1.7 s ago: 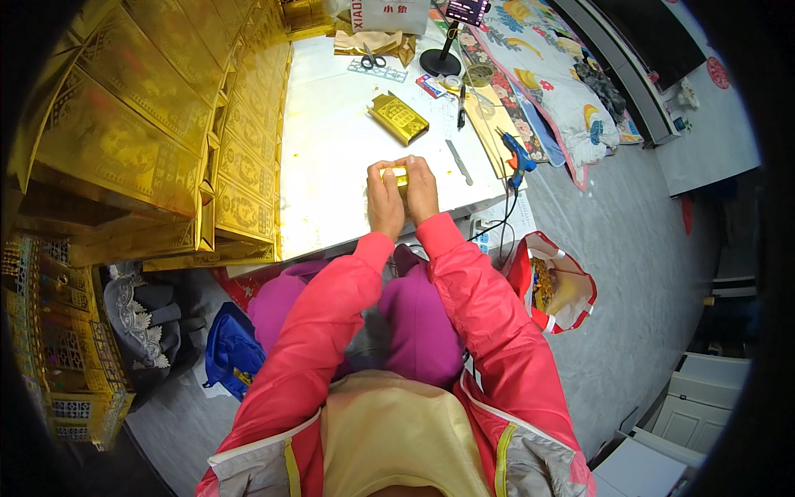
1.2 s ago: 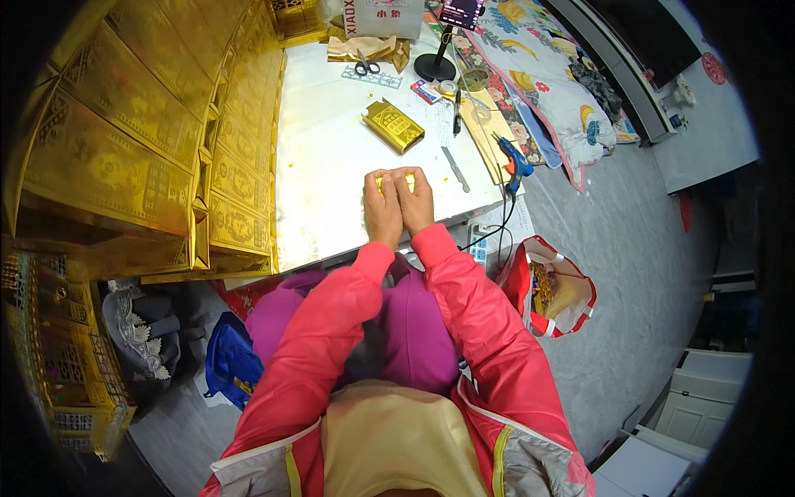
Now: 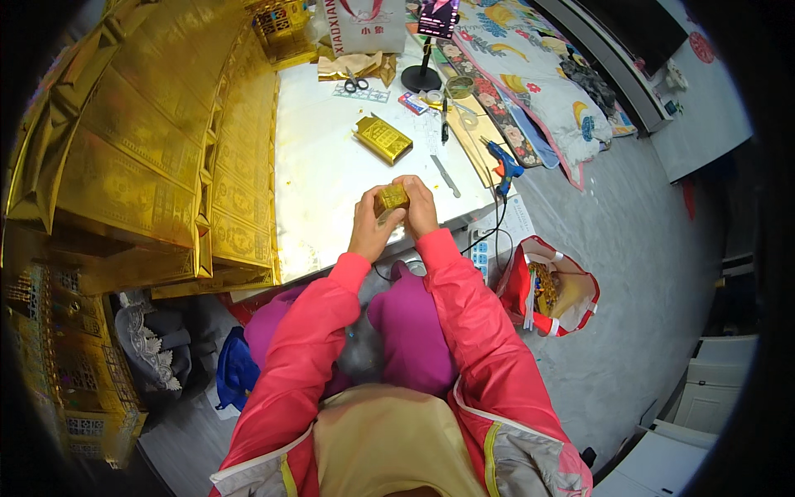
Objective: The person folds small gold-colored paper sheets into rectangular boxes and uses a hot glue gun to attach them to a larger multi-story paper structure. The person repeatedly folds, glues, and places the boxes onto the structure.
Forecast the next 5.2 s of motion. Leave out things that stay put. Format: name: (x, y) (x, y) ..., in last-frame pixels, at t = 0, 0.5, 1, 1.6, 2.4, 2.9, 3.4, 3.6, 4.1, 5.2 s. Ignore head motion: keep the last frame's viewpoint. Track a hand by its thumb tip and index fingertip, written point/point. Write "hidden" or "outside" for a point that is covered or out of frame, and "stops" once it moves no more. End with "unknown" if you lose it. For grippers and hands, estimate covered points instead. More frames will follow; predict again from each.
small gold paper box: (393, 198) (388, 159) (366, 150) (358, 156) (359, 158) (365, 157) (368, 159) (369, 159) (373, 163) (380, 166)
blue hot glue gun: (504, 163) (504, 161) (554, 146) (435, 186) (434, 179) (455, 166) (456, 162) (459, 160) (453, 188) (469, 177)
left hand: (400, 212)/(383, 190) (390, 180)/(369, 152) (373, 173)/(348, 142) (361, 176)/(342, 140) (364, 176)/(346, 140) (365, 176)/(348, 142) (366, 178)/(350, 142) (365, 178)/(351, 142) (358, 185)/(360, 146) (365, 185)/(366, 149)
right hand: (406, 176)/(392, 182) (504, 172)/(515, 175) (549, 164)/(536, 162) (433, 222)/(429, 206) (433, 218)/(440, 205) (454, 204)/(458, 188) (458, 198)/(468, 167) (462, 196)/(473, 165) (461, 226)/(463, 212) (478, 215)/(485, 202)

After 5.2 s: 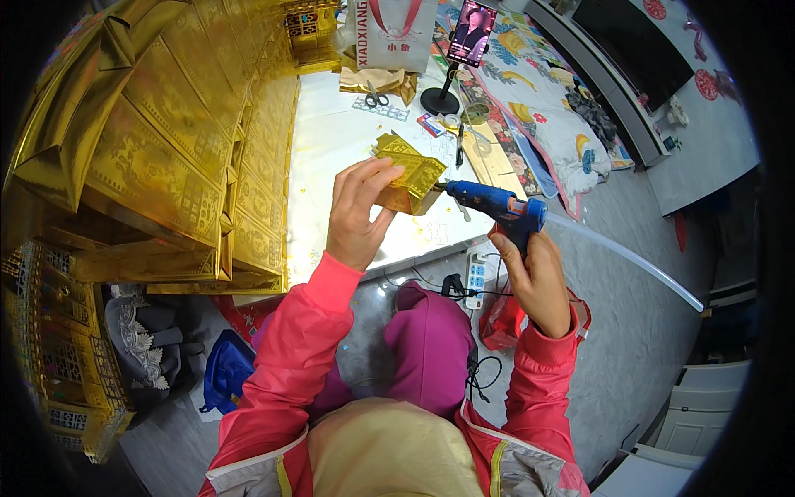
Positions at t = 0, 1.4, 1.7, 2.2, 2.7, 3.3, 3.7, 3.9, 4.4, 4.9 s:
small gold paper box: (409, 185) (400, 213) (391, 216) stops
blue hot glue gun: (499, 206) (515, 192) (506, 183) (509, 190) stops
left hand: (390, 202)/(399, 168) (398, 227)/(387, 203) (387, 232)/(380, 208) (395, 226)/(385, 203) (387, 218)/(383, 202) (389, 219)/(382, 207) (388, 218)/(381, 204) (387, 218)/(381, 205) (380, 208)/(381, 206) (377, 210)/(384, 208)
right hand: (500, 241)/(505, 229) (509, 190)/(498, 202) (504, 193)/(507, 207) (397, 216)/(398, 200) (398, 216)/(399, 202) (402, 214)/(395, 207) (397, 205)/(397, 203) (401, 203)/(399, 201) (400, 203)/(398, 201) (405, 201)/(394, 206)

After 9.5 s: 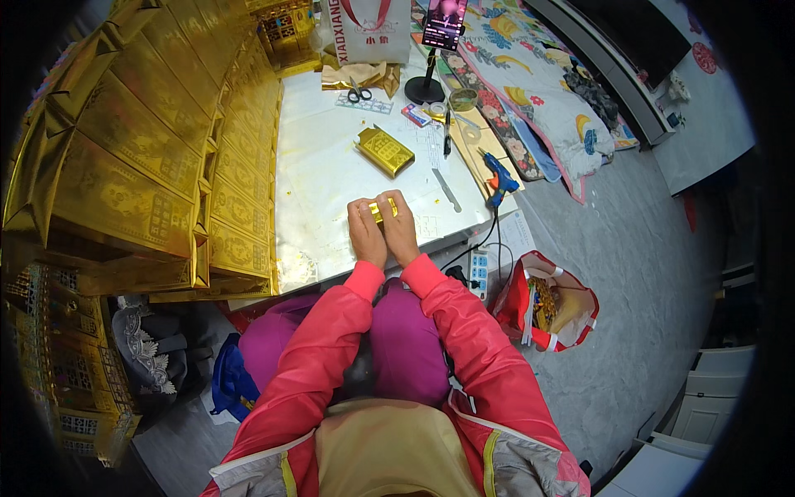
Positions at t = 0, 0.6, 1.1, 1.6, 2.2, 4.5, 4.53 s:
small gold paper box: (381, 211) (382, 211) (381, 214) (380, 213) (376, 231) (361, 283) (360, 285)
large gold multi-story paper house: (159, 150) (159, 150) (159, 150) (159, 150) (159, 150) (174, 173) (168, 179)
left hand: (361, 203)/(370, 205) (360, 205)/(370, 204) (358, 210)/(368, 196) (383, 226)/(361, 203) (373, 250)/(360, 224) (245, 272)/(237, 245) (252, 282)/(245, 251)
right hand: (383, 197)/(379, 203) (385, 206)/(380, 195) (398, 198)/(381, 190) (407, 203)/(392, 194) (407, 230)/(392, 195) (376, 292)/(385, 233) (369, 295)/(386, 233)

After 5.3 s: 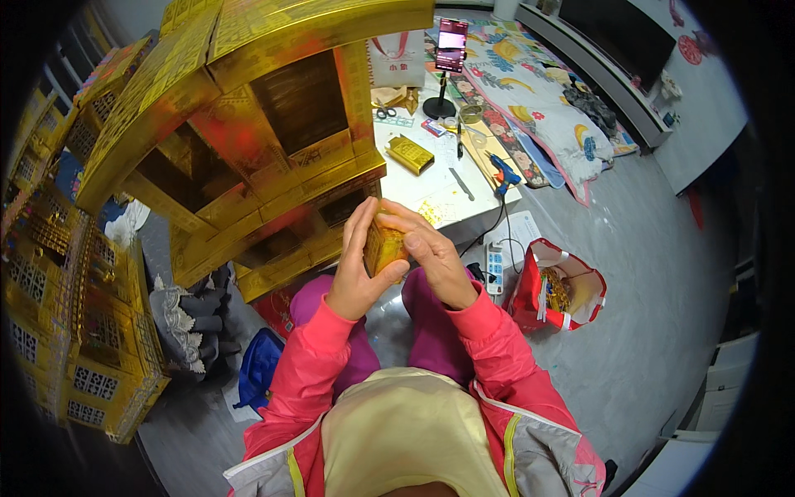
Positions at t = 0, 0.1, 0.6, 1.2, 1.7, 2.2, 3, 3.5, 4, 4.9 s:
small gold paper box: (385, 246) (387, 248) (417, 243) (418, 219) (411, 216) (408, 220) (369, 206) (351, 209) (364, 211) (359, 208)
blue hot glue gun: (504, 174) (504, 174) (504, 174) (506, 174) (514, 174) (530, 166) (518, 191) (478, 242) (460, 244) (476, 233)
left hand: (409, 267)/(372, 202) (407, 263)/(373, 203) (430, 273)/(402, 208) (432, 242)/(408, 199) (406, 211)/(417, 202) (361, 201)/(429, 202) (391, 235)/(349, 178) (309, 210)/(355, 178) (320, 212)/(370, 182) (315, 212)/(362, 181)
right hand: (407, 239)/(384, 217) (404, 238)/(382, 219) (429, 218)/(411, 212) (500, 182)/(515, 189) (509, 184)/(518, 190) (523, 184)/(529, 185) (515, 218)/(500, 209) (465, 274)/(472, 242) (447, 274)/(455, 245) (458, 269)/(462, 242)

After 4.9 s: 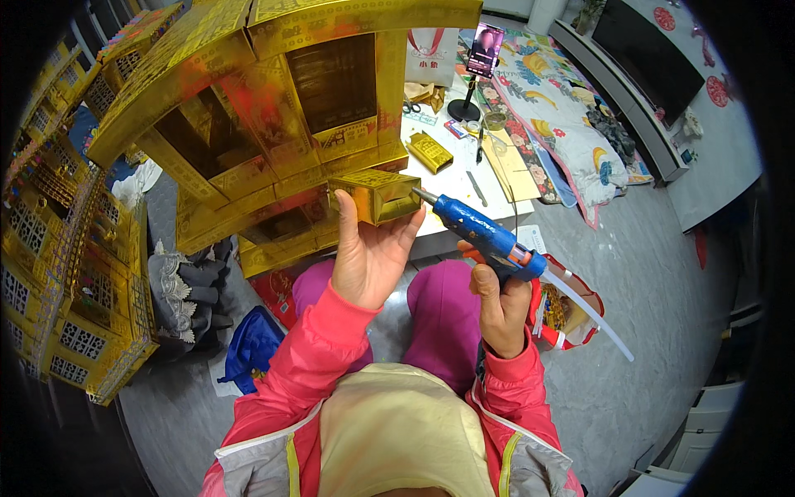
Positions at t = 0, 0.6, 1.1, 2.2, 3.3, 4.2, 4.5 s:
blue hot glue gun: (491, 239) (502, 244) (505, 250) (474, 252) (478, 247) (489, 240) (490, 238)
left hand: (333, 195)/(383, 170) (375, 205)/(377, 180) (369, 217)/(372, 178) (346, 199)/(381, 171) (339, 203)/(381, 177) stops
right hand: (467, 272)/(475, 246) (487, 270)/(484, 254) (491, 276)/(486, 256) (457, 280)/(464, 259) (459, 276)/(467, 259) (472, 268)/(476, 257) (474, 266)/(481, 250)

